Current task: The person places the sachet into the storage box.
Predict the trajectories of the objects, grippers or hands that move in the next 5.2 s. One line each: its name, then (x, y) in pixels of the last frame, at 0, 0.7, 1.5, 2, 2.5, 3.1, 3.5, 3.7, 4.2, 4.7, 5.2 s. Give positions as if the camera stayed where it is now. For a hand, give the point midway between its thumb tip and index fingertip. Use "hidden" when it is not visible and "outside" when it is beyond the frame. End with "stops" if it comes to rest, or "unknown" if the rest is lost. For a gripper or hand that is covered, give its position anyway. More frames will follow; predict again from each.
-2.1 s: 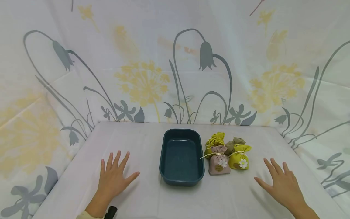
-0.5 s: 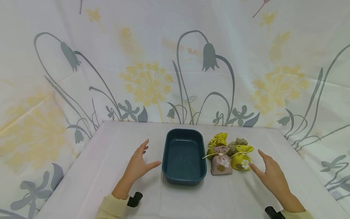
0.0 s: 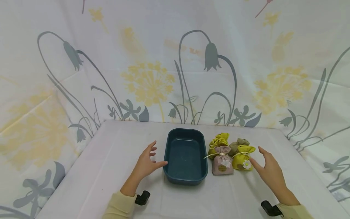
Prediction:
yellow sachet with white flower: (243, 159) (243, 159) (243, 160) (243, 162) (244, 162) (244, 158) (240, 155) (237, 154) (226, 151) (217, 148) (205, 143)
left hand: (163, 151) (167, 155) stops
right hand: (255, 152) (252, 146) (247, 150) (248, 154) (250, 153) (251, 148) (246, 145) (243, 144) (233, 140) (223, 137) (211, 133)

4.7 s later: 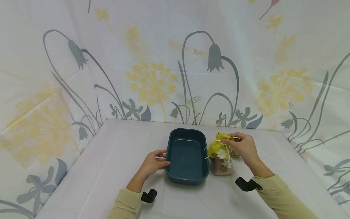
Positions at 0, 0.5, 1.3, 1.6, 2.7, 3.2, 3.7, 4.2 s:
yellow sachet with white flower: (219, 148) (207, 143) (191, 140) (186, 139) (180, 139) stops
right hand: (225, 138) (212, 133) (195, 130) (189, 130) (184, 129) (189, 129) (190, 132) (194, 139)

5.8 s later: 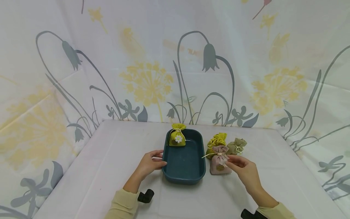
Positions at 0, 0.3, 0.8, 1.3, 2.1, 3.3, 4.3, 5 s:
gray-green sachet: (236, 147) (236, 147) (236, 147) (236, 147) (236, 147) (235, 147) (241, 156) (239, 168)
right hand: (227, 158) (233, 158) (240, 154) (246, 151) (246, 145) (240, 140) (249, 146) (246, 157)

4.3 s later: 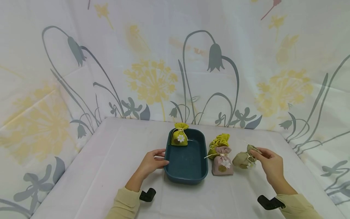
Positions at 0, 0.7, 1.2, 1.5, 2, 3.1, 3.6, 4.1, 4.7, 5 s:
gray-green sachet: (244, 158) (242, 170) (233, 170) (223, 163) (211, 156) (187, 146) (180, 145) stops
right hand: (252, 148) (249, 159) (242, 158) (233, 152) (218, 144) (191, 134) (183, 134) (180, 134) (186, 135) (188, 136)

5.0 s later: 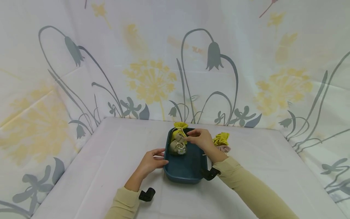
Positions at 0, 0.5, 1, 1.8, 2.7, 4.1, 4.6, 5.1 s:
pink sachet: (224, 150) (224, 150) (224, 150) (224, 150) (224, 150) (221, 164) (221, 157) (215, 153)
right hand: (187, 136) (194, 140) (203, 146) (220, 154) (230, 149) (227, 152) (228, 145) (222, 140)

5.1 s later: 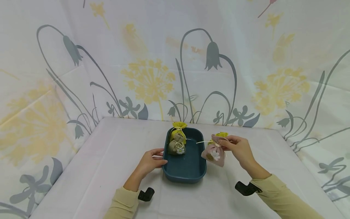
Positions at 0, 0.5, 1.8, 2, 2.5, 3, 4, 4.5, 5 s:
pink sachet: (214, 152) (201, 150) (178, 156) stops
right hand: (221, 140) (207, 137) (181, 146) (180, 147) (182, 146) (192, 146) (214, 151) (226, 148) (225, 143)

